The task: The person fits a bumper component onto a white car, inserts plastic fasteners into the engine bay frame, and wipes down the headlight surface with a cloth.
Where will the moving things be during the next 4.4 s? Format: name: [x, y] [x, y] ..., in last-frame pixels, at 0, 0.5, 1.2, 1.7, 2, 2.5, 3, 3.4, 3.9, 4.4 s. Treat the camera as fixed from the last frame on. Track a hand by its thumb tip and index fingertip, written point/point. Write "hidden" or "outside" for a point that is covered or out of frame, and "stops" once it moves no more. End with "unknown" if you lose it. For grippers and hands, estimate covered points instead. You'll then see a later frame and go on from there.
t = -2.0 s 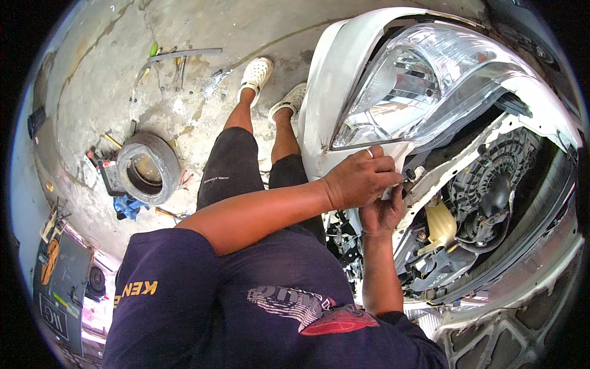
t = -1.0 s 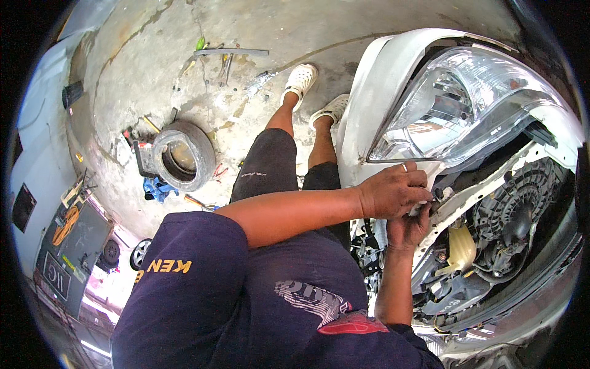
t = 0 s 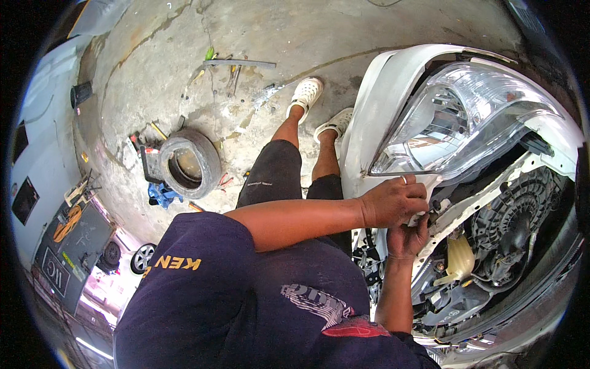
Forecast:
white front bumper: [355, 164] [363, 158] [357, 159] [356, 161] [358, 161] [365, 163] [379, 223] [387, 233] [382, 234] [365, 235]
left hand: [414, 218]/[423, 208] [413, 214]/[427, 205] [410, 217]/[424, 211] [411, 214]/[421, 208] [409, 215]/[420, 209] [411, 211]/[418, 207] [410, 210]/[414, 198] [411, 204]/[405, 196] [406, 189]/[401, 182] [408, 169]/[405, 162]
right hand: [428, 216]/[420, 199] [426, 218]/[416, 199] [426, 217]/[417, 198] [427, 217]/[419, 198] [426, 216]/[416, 198] [423, 217]/[412, 200] [417, 220]/[416, 198] [411, 213]/[408, 191] [410, 201]/[408, 184] [416, 189]/[418, 165]

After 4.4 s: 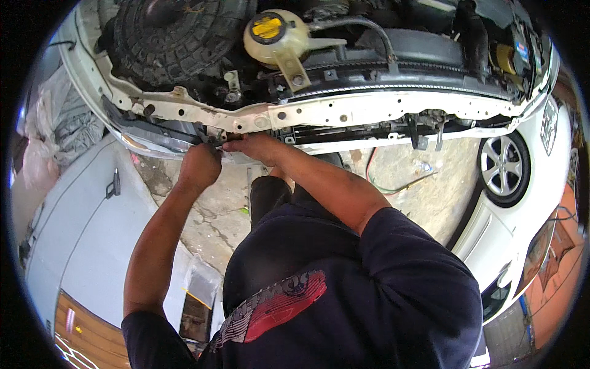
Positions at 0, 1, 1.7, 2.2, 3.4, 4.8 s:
white front bumper: [318, 148] [319, 150] [317, 148] [319, 147] [298, 152] [294, 156]
left hand: [216, 153]/[214, 155] [205, 157]/[204, 155] [203, 161]/[203, 161] [203, 154]/[200, 152] [266, 169]/[270, 156] [223, 167]/[208, 155]
right hand: [221, 149]/[218, 135] [219, 144]/[218, 131] [210, 148]/[209, 138] [211, 142]/[212, 134] [299, 156]/[305, 137] [300, 162]/[316, 140]

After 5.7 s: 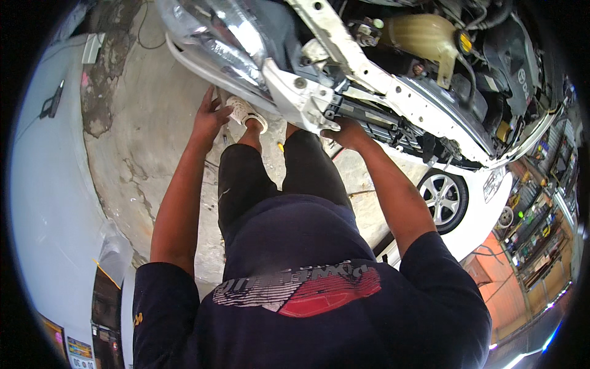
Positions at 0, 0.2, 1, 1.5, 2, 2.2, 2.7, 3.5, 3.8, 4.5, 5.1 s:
white front bumper: [323, 130] [325, 134] [317, 127] [340, 131] [321, 108] [313, 111] [316, 108] [361, 138] [377, 148] [407, 143] [414, 151]
left hand: [231, 107]/[211, 87] [217, 132]/[204, 112] [188, 181]/[176, 164] [237, 136]/[231, 128] [212, 62]/[205, 61] [212, 59]/[206, 59] [217, 58]/[210, 58] [241, 171]/[236, 157] [316, 178]/[320, 160] [447, 153]/[438, 143] [434, 153]/[430, 152]
right hand: [321, 135]/[329, 120] [321, 125]/[328, 114] [316, 116]/[321, 111] [343, 114]/[341, 114] [366, 111]/[364, 101] [359, 109]/[355, 104] [371, 104]/[366, 103] [333, 116]/[341, 110] [356, 178]/[361, 170] [370, 228]/[369, 227] [403, 227]/[401, 226]

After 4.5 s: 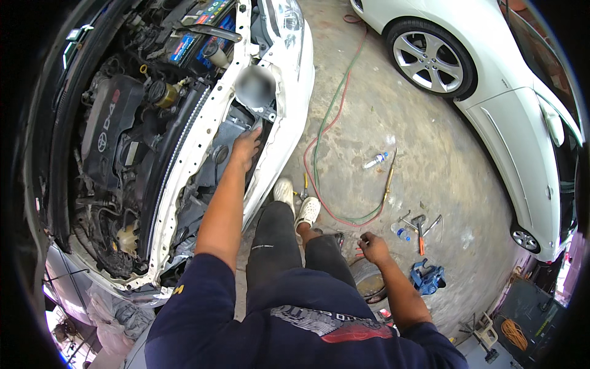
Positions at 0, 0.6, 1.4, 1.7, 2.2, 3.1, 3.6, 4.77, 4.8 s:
white front bumper: [269, 166] [288, 151] [283, 147] [279, 150] [277, 154] [255, 192] stops
left hand: [259, 129]/[258, 133] [279, 130]/[283, 132] [272, 130]/[270, 129] [267, 129]/[263, 135] [265, 128]/[257, 138] [284, 203]/[274, 203] [241, 198]/[230, 193] [323, 89]/[311, 103] [325, 82]/[312, 96]
right hand: [360, 243]/[364, 239] [380, 199]/[384, 197] [348, 181]/[353, 181] [328, 173]/[332, 172] [344, 184]/[346, 184] [416, 109]/[417, 111] [360, 98]/[362, 99] [439, 68]/[443, 72] [442, 64]/[447, 68]

